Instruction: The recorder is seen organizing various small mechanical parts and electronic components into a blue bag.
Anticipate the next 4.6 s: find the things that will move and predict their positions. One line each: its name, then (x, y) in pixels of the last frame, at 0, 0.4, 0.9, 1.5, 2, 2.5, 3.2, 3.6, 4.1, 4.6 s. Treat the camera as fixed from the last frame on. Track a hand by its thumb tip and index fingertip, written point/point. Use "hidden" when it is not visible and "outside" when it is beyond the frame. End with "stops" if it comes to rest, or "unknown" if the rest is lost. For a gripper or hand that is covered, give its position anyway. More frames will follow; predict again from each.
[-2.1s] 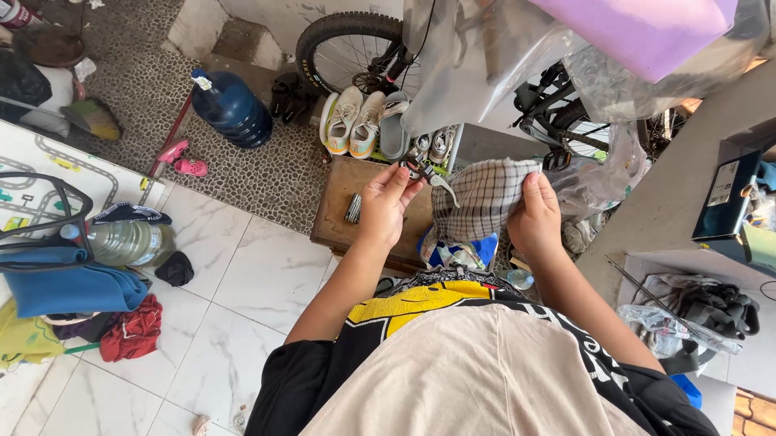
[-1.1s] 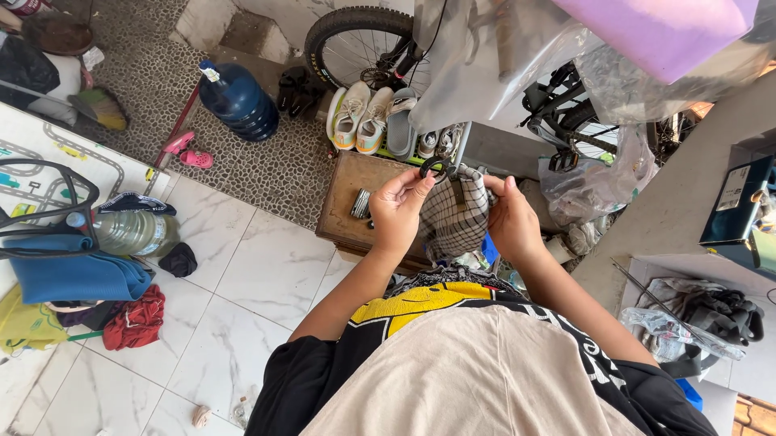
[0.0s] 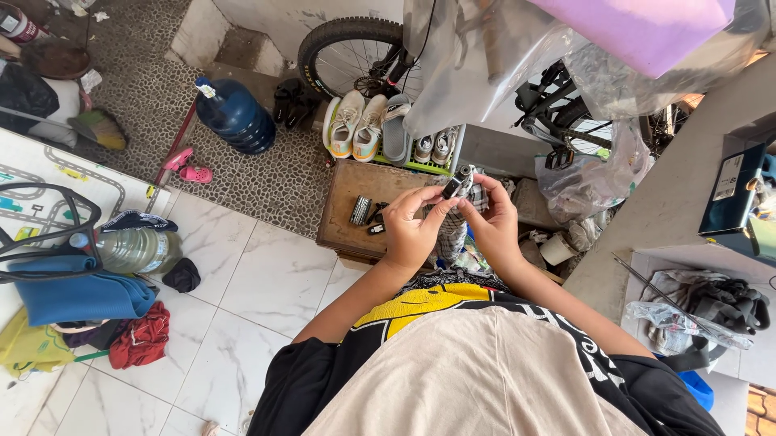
black ring clamp with lever: (456, 185) (456, 190) (434, 183) (397, 184) (386, 213) (396, 219) (389, 214) stops
checkered cloth: (461, 216) (457, 221) (443, 231) (427, 241) (503, 213) (596, 243) hidden hidden hidden hidden
blue fabric bag: (470, 257) (470, 257) (470, 257) (470, 257) (470, 257) (470, 257) (490, 197) (500, 199) (504, 204) (507, 209)
left hand: (455, 201)/(441, 188) (454, 206)/(442, 194) (428, 193)/(425, 186) (388, 194)/(387, 188) (383, 216)/(376, 218) (393, 225)/(387, 223) (461, 244)/(465, 242) (463, 231)/(472, 219) (462, 237)/(477, 222) (467, 239)/(483, 218)
right hand: (461, 202)/(470, 177) (462, 200)/(467, 188) (451, 203)/(445, 200) (421, 216)/(434, 220) (582, 171)/(563, 185) (603, 215)/(620, 213) (492, 247)/(507, 243) (495, 261)/(503, 264) (479, 258)/(479, 247) (504, 260)/(509, 248)

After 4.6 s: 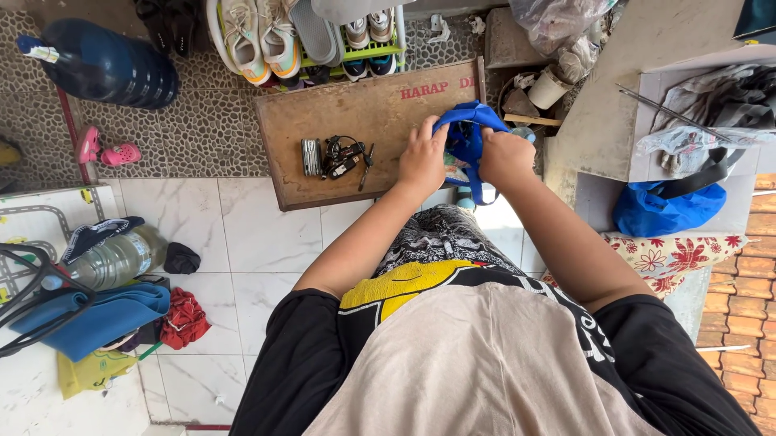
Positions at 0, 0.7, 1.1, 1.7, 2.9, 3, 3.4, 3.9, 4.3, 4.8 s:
checkered cloth: hidden hidden hidden hidden hidden hidden (489, 197) (486, 224) stops
blue fabric bag: (468, 140) (454, 130) (455, 128) (454, 131) (447, 137) (450, 142) (455, 199) (420, 285) stops
small white USB adapter: hidden hidden hidden hidden (468, 132) (480, 129) (490, 136) (464, 152) (432, 166) (442, 232)
left hand: (435, 156)/(446, 122) (434, 155)/(439, 128) (434, 153)/(439, 125) (433, 155)/(438, 128) (427, 155)/(423, 118) (424, 153)/(420, 118) (464, 157)/(463, 139) (454, 180)/(465, 157) (430, 198)/(442, 164) (420, 242)/(414, 237)
right hand: (485, 163)/(489, 143) (460, 133)/(462, 134) (460, 132)/(461, 133) (459, 140)/(469, 138) (459, 144)/(467, 128) (471, 139)/(474, 130) (500, 138)/(491, 130) (488, 165)/(478, 135) (561, 167)/(548, 86) (540, 179)/(566, 102)

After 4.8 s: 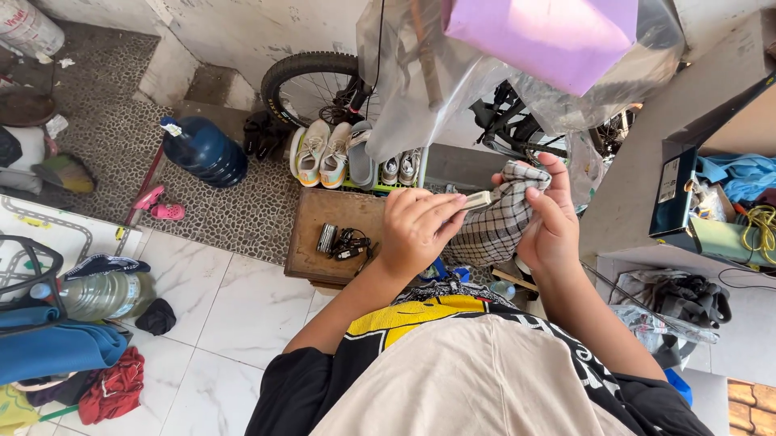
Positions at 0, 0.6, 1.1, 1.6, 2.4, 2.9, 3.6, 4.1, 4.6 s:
checkered cloth: (495, 222) (488, 240) (495, 246) (496, 243) (486, 233) (486, 236) (492, 228) (488, 226) (483, 226)
small white USB adapter: (477, 200) (491, 220) (496, 214) (491, 212) (478, 211) (482, 214) hidden hidden hidden
left hand: (461, 210)/(462, 197) (468, 227)/(480, 215) (478, 224)/(484, 191) (477, 216)/(481, 199) (477, 217)/(482, 200) (484, 220)/(478, 199) (491, 233)/(472, 230) (485, 235)/(474, 221) (488, 239)/(481, 224)
right hand: (529, 192)/(542, 156) (511, 213)/(502, 181) (509, 218)/(514, 193) (550, 198)/(534, 186) (499, 224)/(492, 194) (499, 224)/(491, 204) (504, 209)/(503, 197) (492, 213)/(486, 212) (488, 208)/(483, 206)

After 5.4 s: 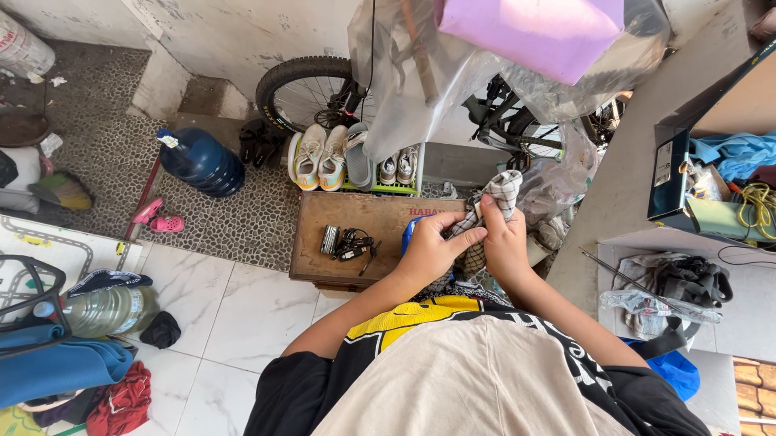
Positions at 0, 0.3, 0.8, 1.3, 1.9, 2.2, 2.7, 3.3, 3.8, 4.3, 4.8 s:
checkered cloth: (481, 218) (473, 219) (468, 218) (472, 221) (473, 216) (475, 222) (481, 217) (500, 209) (476, 237) (493, 221) (506, 211)
small white USB adapter: hidden hidden hidden (452, 198) (455, 198) (462, 205) (448, 193) (446, 193) (468, 223) (472, 219) (455, 212)
left hand: (482, 233)/(479, 223) (469, 216)/(471, 211) (459, 208)/(461, 208) (456, 202)/(450, 195) (453, 202)/(446, 207) (456, 205)/(452, 204) (431, 192)/(431, 194) (428, 199)/(425, 195) (461, 231)/(455, 222) (463, 228)/(455, 219) (450, 215)/(448, 217)
right hand: (488, 199)/(483, 210) (479, 208)/(468, 201) (464, 217)/(468, 209) (478, 211)/(470, 206) (474, 213)/(471, 203) (483, 208)/(477, 201) (504, 199)/(493, 194) (535, 193)/(526, 188) (491, 218)/(479, 216) (495, 219)/(495, 216) (540, 194)/(535, 185)

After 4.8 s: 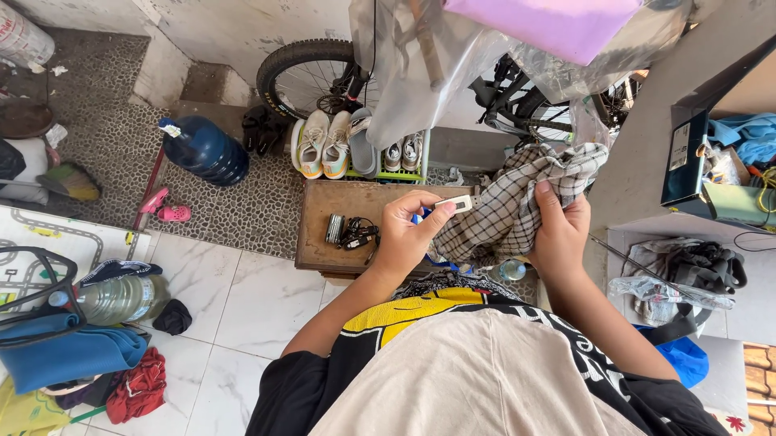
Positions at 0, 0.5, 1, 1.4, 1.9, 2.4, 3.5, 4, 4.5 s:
checkered cloth: (509, 203) (483, 217) (487, 212) (502, 202) (495, 215) (479, 219) (474, 220) stops
small white USB adapter: (456, 205) (459, 206) (468, 215) (464, 212) (459, 206) (466, 218) (464, 210) (458, 203) (455, 208)
left hand: (450, 209)/(448, 210) (454, 210)/(450, 208) (467, 224)/(460, 220) (465, 222)/(465, 209) (464, 219)/(462, 204) (466, 225)/(466, 207) (466, 222)/(465, 207) (458, 216)/(462, 197) (459, 222)/(460, 201)
right hand: (545, 185)/(539, 176) (488, 208)/(482, 198) (484, 199)/(482, 201) (518, 183)/(509, 173) (526, 208)/(506, 196) (481, 228)/(474, 216) (477, 209)/(465, 220) (472, 219)/(460, 213) (467, 218)/(458, 206)

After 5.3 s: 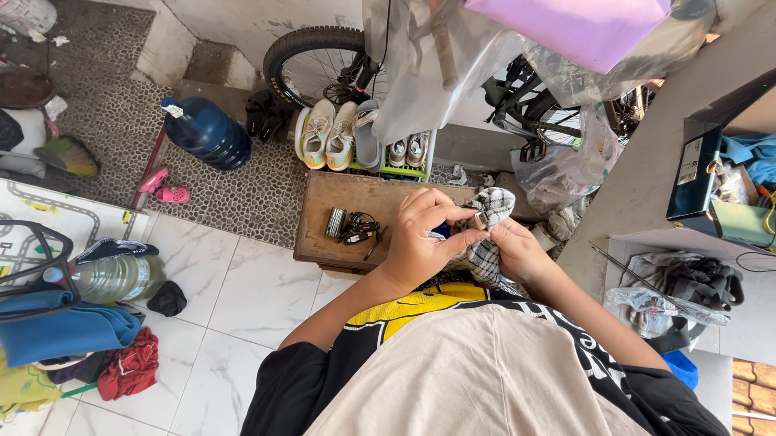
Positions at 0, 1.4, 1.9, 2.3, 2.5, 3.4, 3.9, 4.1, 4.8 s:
checkered cloth: (487, 233) (493, 218) (472, 231) (471, 227) (467, 227) (459, 234) (441, 237) (437, 241) (443, 242)
small white USB adapter: (479, 219) (464, 207) (465, 194) (461, 191) (461, 193) (448, 203) (432, 201) (428, 202) (437, 197)
left hand: (484, 234)/(471, 215) (460, 216)/(469, 202) (454, 203)/(461, 195) (449, 198)/(455, 192) (450, 201)/(455, 197) (447, 214)/(447, 199) (427, 215)/(424, 197) (434, 222)/(427, 187) (431, 205)/(436, 191)
right hand: (494, 224)/(474, 216) (497, 217)/(495, 201) (479, 224)/(489, 211) (474, 201)/(485, 191) (469, 207)/(482, 201) (453, 209)/(456, 211) (438, 210)/(429, 206) stops

